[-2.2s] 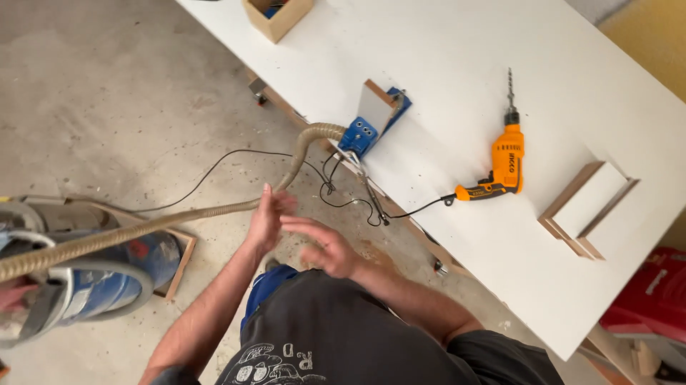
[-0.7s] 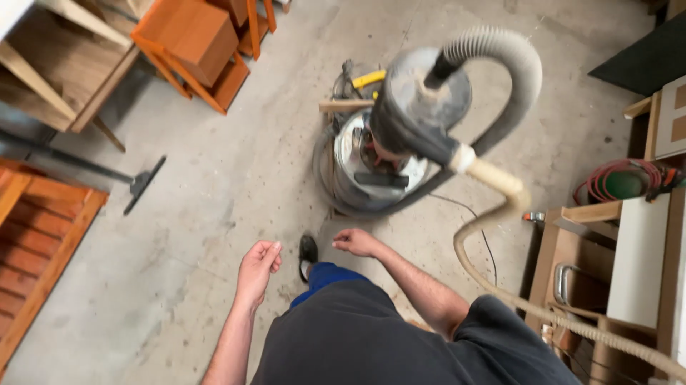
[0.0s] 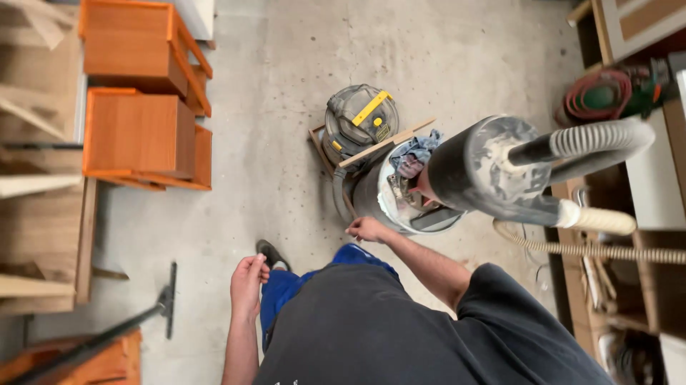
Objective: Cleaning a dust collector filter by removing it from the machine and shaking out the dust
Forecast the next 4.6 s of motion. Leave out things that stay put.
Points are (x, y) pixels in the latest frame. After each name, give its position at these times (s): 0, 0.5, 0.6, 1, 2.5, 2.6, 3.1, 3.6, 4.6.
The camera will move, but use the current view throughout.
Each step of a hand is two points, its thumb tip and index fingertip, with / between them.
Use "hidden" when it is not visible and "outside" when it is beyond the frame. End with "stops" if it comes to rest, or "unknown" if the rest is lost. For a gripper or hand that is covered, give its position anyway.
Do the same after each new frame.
grey corrugated vacuum hose: (600, 160) (600, 160) (600, 160) (600, 160) (345, 221) (346, 223) (349, 224) (345, 223) (333, 244)
left hand: (260, 256)/(264, 260) (225, 128)/(227, 134) (244, 111)/(244, 117) (302, 80)/(298, 82) (345, 114)/(356, 113) stops
right hand: (345, 231)/(348, 234) (325, 189)/(325, 193) (325, 179)/(324, 184) (325, 163)/(323, 173) (337, 163)/(335, 169) (335, 169)/(332, 172) (339, 190)/(341, 196) (339, 160)/(332, 169) (304, 196)/(308, 201)

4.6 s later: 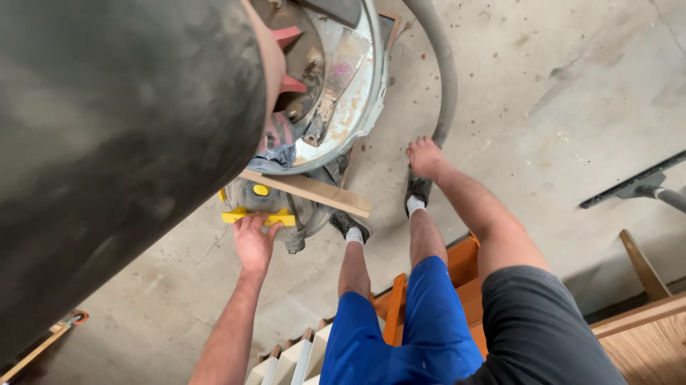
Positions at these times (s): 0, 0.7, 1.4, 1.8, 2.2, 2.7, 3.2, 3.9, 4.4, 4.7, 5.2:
grey corrugated vacuum hose: (447, 75) (375, 166) stops
black plastic bag: hidden hidden (246, 242) (175, 275) (316, 134) (302, 139) (280, 130) stops
left hand: (283, 225)/(266, 216) (285, 223)/(272, 217) (242, 281)/(244, 268) (139, 268)/(137, 249) (229, 163)/(184, 127) (207, 184)/(185, 165) (290, 277)/(291, 272) (231, 200)/(226, 194) (227, 195)/(229, 190) (230, 191)/(230, 187) (254, 222)/(267, 225)
right hand: (410, 165)/(410, 152) (310, 200)/(305, 190) outside outside (394, 143)/(409, 116) (425, 134)/(427, 114) (350, 242)/(353, 245) (328, 202)/(340, 192) (327, 204)/(333, 192) (326, 206)/(334, 194) (292, 212)/(302, 193)

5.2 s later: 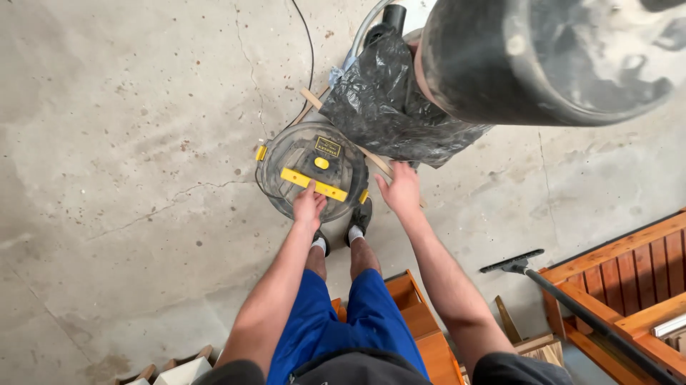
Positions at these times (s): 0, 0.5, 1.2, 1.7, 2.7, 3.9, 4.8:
grey vacuum motor lid with yellow handle: (313, 171) (313, 170) (282, 216) (277, 225) (315, 199) (288, 215) (257, 239)
pleated cylindrical filter: hidden hidden (313, 178) (305, 184) hidden (332, 180) (308, 205)
left hand: (313, 179)/(315, 188) (304, 176)/(306, 179) (257, 245)/(255, 255) (251, 260)/(249, 270) (316, 211)/(312, 215) (257, 239)/(250, 247) (224, 258)/(221, 269)
right hand: (376, 176)/(390, 164) (374, 159)/(385, 167) (373, 161)/(381, 164) (372, 160)/(380, 162) (363, 208)/(372, 187) (341, 240)/(346, 225) (309, 268)/(310, 251)

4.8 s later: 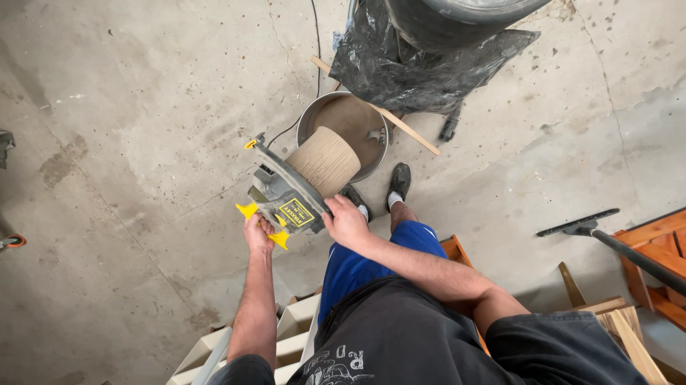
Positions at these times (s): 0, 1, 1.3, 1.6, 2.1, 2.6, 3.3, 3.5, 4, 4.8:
grey vacuum motor lid with yellow handle: (287, 197) (278, 181) (278, 177) (282, 177) (277, 172) (285, 183) (288, 184) stops
pleated cylindrical filter: (324, 163) (316, 150) (315, 146) (319, 149) (318, 152) (321, 158) (323, 157) (325, 159) stops
left hand: (261, 213)/(260, 222) (268, 189)/(268, 189) stops
right hand: (323, 214)/(324, 200) (288, 194)/(291, 184) (291, 189)/(294, 180) (290, 189)/(294, 178) (279, 182)/(281, 171) (349, 141)/(350, 155) (341, 140)/(338, 132) (343, 143)/(343, 133) (337, 137)/(335, 132) (343, 139)/(344, 133)

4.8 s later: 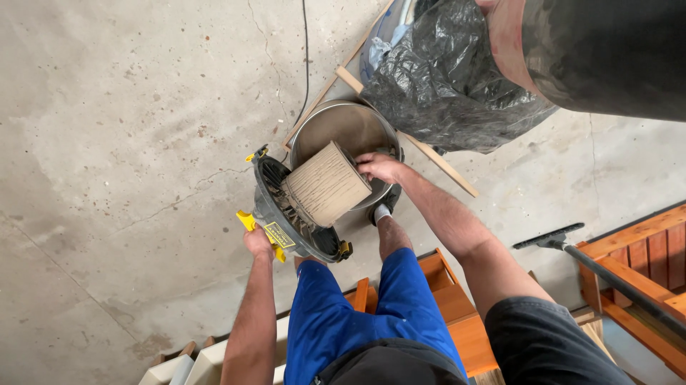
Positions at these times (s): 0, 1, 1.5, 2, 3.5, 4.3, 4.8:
grey vacuum motor lid with yellow handle: (282, 218) (284, 214) (285, 211) (286, 211) (294, 208) stops
round grey filter cap: (353, 164) (367, 159) (384, 165) (382, 164) (437, 92) stops
right hand: (356, 171)/(355, 161) (366, 163)/(363, 150) (381, 177)/(386, 162) (382, 175)/(385, 161) (433, 107)/(446, 78) (424, 115)/(441, 89) (355, 167)/(356, 170)

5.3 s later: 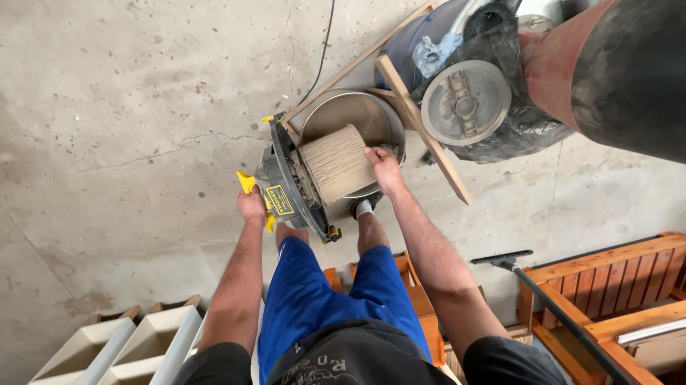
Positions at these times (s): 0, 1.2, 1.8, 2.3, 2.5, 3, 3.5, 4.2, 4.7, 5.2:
grey vacuum motor lid with yellow handle: (285, 189) (294, 184) (266, 187) (234, 152) (224, 131) (232, 108) (240, 105) stops
pleated cylindrical filter: (337, 164) (358, 152) (364, 155) (357, 157) (352, 153) (345, 139) (338, 135) (344, 143) (341, 143) (346, 140)
left hand: (257, 185)/(257, 187) (261, 187)/(262, 191) (224, 185)/(222, 189) (191, 147)/(184, 149) (213, 134)/(204, 133) (236, 119)/(224, 117) (245, 117)/(233, 117) (243, 120)/(225, 104) (297, 244)/(285, 224) (297, 239)/(281, 225)
right hand: (364, 148)/(361, 152) (391, 141)/(386, 140) (397, 142)/(391, 143) (376, 148)/(374, 149) (365, 148)/(368, 149) (351, 149)/(354, 148) (341, 155)/(346, 150) (334, 166)/(337, 159) (329, 162)/(333, 157) (331, 156)/(337, 152)

